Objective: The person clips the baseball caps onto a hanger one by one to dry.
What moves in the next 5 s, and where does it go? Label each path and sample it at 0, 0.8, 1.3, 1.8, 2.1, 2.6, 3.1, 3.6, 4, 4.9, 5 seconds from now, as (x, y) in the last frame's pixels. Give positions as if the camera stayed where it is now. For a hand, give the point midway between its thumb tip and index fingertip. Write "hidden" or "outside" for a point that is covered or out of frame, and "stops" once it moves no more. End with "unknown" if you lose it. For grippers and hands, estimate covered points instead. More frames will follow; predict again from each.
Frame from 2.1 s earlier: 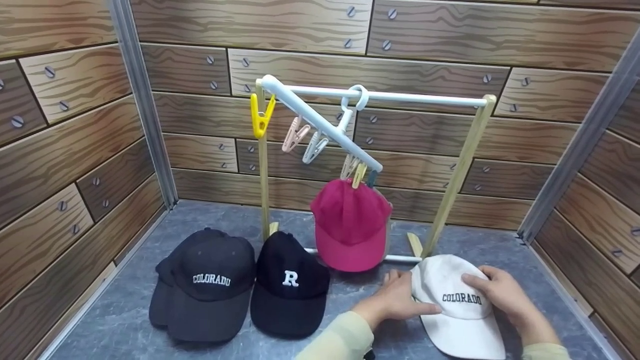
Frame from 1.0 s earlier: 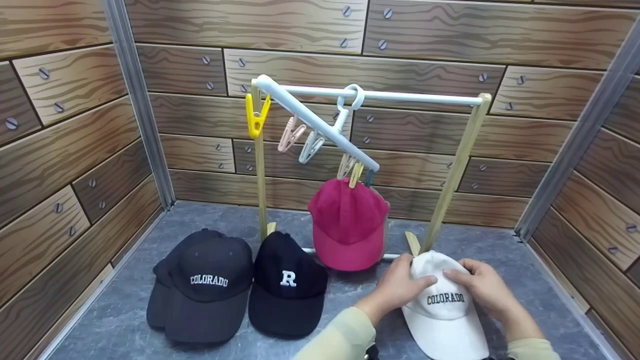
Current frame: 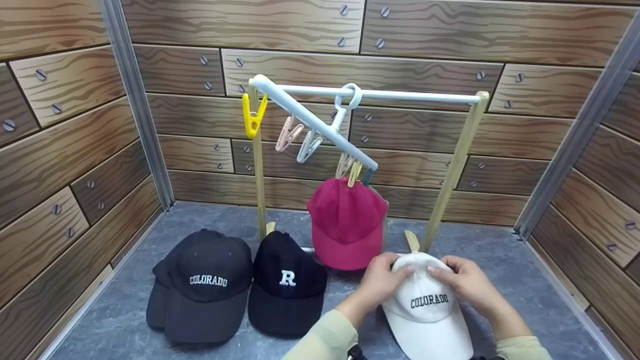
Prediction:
white Colorado baseball cap: (427, 304) (418, 306) (411, 307) (399, 308) (392, 308) (383, 307) (375, 303) (367, 301) (364, 300) (360, 297) (359, 297)
left hand: (419, 269) (412, 269) (404, 272) (394, 273) (388, 271) (380, 269) (373, 266) (364, 263) (362, 262) (359, 257) (359, 256)
right hand: (436, 273) (432, 273) (427, 272) (419, 272) (416, 272) (405, 269) (397, 264) (389, 262) (386, 260) (382, 256) (381, 256)

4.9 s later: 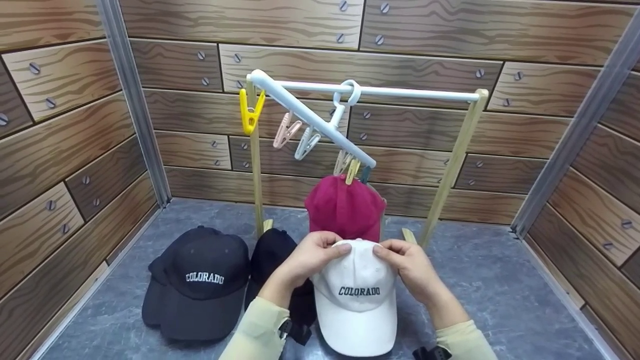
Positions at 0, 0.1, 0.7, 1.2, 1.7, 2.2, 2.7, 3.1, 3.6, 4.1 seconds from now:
white Colorado baseball cap: (357, 295) (356, 295) (355, 294) (355, 289) (352, 283) (350, 277) (346, 273) (341, 268) (338, 261) (335, 251)
left hand: (357, 255) (357, 254) (359, 252) (359, 245) (358, 238) (357, 234) (353, 231) (350, 224) (344, 216) (341, 207)
right hand: (380, 254) (379, 254) (378, 253) (377, 245) (375, 242) (371, 238) (369, 234) (366, 231) (362, 225) (360, 218)

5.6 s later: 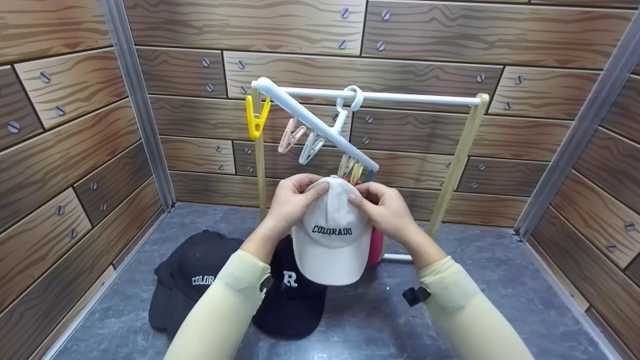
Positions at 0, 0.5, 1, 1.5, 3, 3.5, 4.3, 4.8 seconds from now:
right hand: (358, 200) (355, 189) (356, 175) (350, 173) stops

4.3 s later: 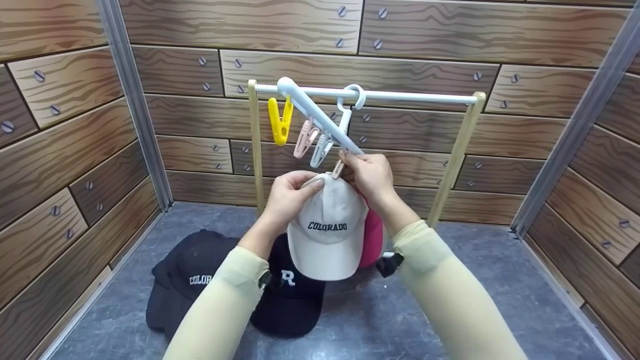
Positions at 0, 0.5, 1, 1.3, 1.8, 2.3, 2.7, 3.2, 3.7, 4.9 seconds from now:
white Colorado baseball cap: (327, 227) (329, 226) (333, 224) (333, 224) (336, 226) (339, 226) (342, 225) (340, 225) (338, 223) (338, 218)
left hand: (334, 186) (335, 182) (338, 181) (338, 182) (340, 185) (338, 193) (330, 203) (324, 209) (317, 214) (306, 232)
right hand: (347, 167) (347, 168) (350, 169) (349, 170) (351, 172) (353, 180) (357, 189) (366, 201) (373, 214) (377, 238)

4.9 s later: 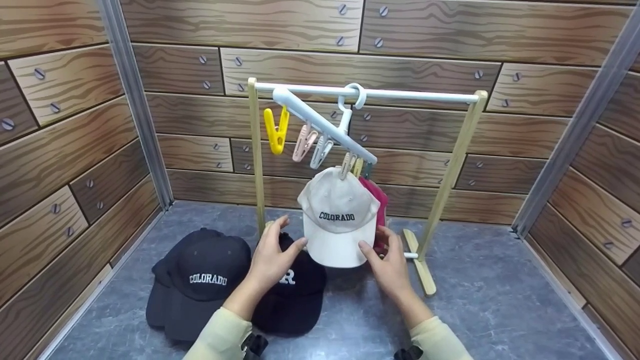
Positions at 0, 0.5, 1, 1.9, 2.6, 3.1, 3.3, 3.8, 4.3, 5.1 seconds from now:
black baseball cap with letter R: (288, 285) (288, 285) (288, 285) (288, 283) (288, 283) (287, 284) (287, 285) (288, 287) (290, 292) (292, 298)
left hand: (307, 231) (300, 230) (296, 233) (292, 235) (292, 236) (292, 237) (292, 238) (297, 241) (300, 244) (303, 251)
right hand: (378, 238) (370, 242) (362, 248) (344, 259) (326, 265) (318, 267) (316, 267) (311, 269) stops

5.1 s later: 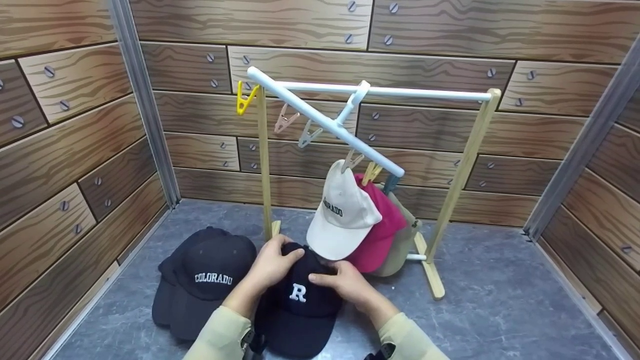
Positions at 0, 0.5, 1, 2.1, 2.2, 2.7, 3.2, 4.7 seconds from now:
right hand: (318, 274) (317, 277) (321, 274) (326, 276) (326, 276) (322, 279) (318, 277) (332, 262)

